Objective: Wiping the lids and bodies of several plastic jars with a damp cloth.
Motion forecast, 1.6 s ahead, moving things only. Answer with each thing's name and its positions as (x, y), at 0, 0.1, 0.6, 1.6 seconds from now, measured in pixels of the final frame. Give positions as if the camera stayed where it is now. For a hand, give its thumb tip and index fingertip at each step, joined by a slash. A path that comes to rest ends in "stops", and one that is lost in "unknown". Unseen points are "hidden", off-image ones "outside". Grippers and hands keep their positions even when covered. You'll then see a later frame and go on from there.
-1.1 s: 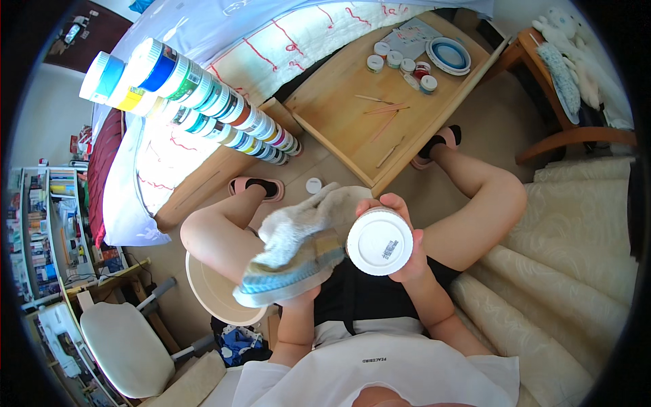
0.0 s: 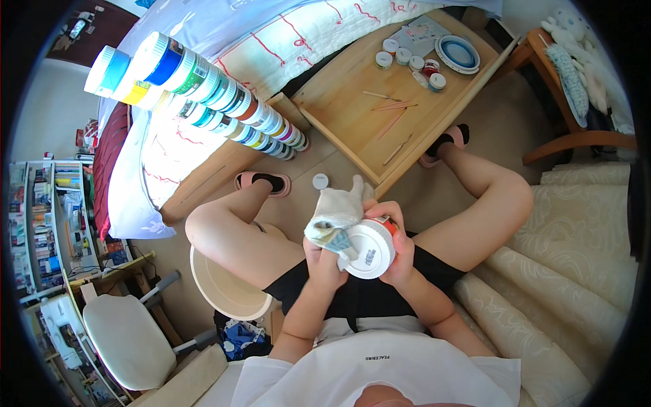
orange plastic jar with white lid: (370, 247) (364, 253) (389, 236) (413, 212)
white cloth with blue and yellow trim: (337, 217) (342, 213) (300, 207) (306, 185)
left hand: (334, 238)/(332, 208) (344, 232)/(341, 205) (260, 226)/(281, 194) (278, 193)/(282, 172)
right hand: (397, 235)/(366, 217) (391, 231)/(359, 223) (406, 193)/(367, 216) (432, 186)/(397, 188)

